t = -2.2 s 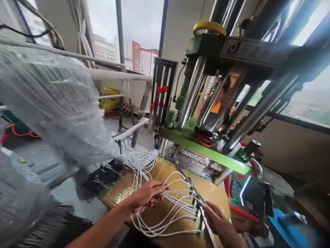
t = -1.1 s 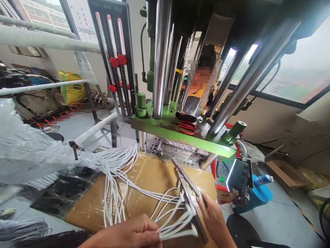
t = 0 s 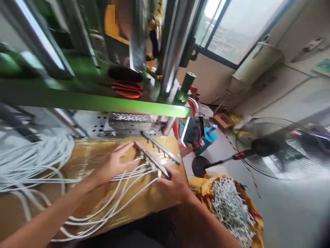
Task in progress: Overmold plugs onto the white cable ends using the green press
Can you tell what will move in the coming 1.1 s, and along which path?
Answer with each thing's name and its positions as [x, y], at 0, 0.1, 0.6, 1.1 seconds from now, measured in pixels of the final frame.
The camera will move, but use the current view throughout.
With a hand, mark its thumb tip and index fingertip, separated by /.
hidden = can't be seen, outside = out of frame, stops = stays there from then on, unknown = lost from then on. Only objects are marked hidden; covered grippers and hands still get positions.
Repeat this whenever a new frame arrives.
metal plug-holder bar: [153, 160] [158, 162] [141, 121] hidden
bunch of white cables: [113, 201] [126, 199] [131, 160] [132, 154]
left hand: [135, 161]/[132, 144] [143, 161]/[141, 142] [130, 121]/[127, 117] [134, 120]/[131, 118]
right hand: [157, 181]/[157, 173] [162, 179]/[160, 166] [152, 124]/[152, 121] [153, 120]/[155, 116]

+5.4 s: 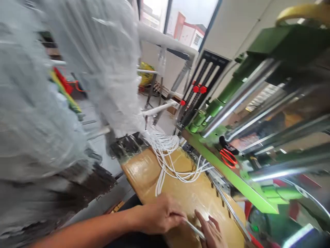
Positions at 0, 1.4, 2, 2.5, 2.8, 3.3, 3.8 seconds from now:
metal plug-holder bar: [227, 205] [224, 212] [223, 214] [225, 217] [225, 217] [229, 218] [226, 217]
bunch of white cables: [162, 193] [156, 200] [160, 201] [170, 221] [168, 218] [173, 220] [172, 217]
left hand: [180, 223]/[183, 232] [199, 235]/[206, 242] [201, 233]/[206, 241] [205, 223]/[207, 226] [199, 218]/[206, 226] [205, 205]/[204, 201] [205, 207]/[209, 210]

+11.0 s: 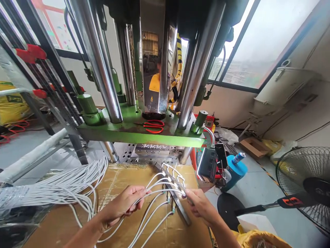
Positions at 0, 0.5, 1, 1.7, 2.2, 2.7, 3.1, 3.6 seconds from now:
metal plug-holder bar: [175, 198] [175, 198] [172, 188] [151, 150] hidden hidden hidden hidden
metal plug-holder bar: [178, 187] [180, 179] [167, 175] stops
bunch of white cables: [139, 196] [110, 176] [82, 155] hidden hidden hidden hidden hidden
bunch of white cables: [147, 222] [147, 222] [130, 244] [137, 209] [140, 198] [143, 190] stops
right hand: [186, 189]/[184, 199] [191, 194]/[190, 201] [184, 207]/[181, 200] [168, 155]/[166, 153] unknown

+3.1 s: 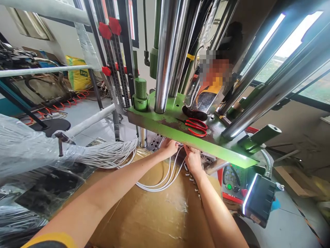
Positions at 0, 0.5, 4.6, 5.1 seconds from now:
left hand: [177, 145]/[178, 144] [176, 148]/[179, 148] [170, 140]/[171, 141] [168, 142]/[168, 146]

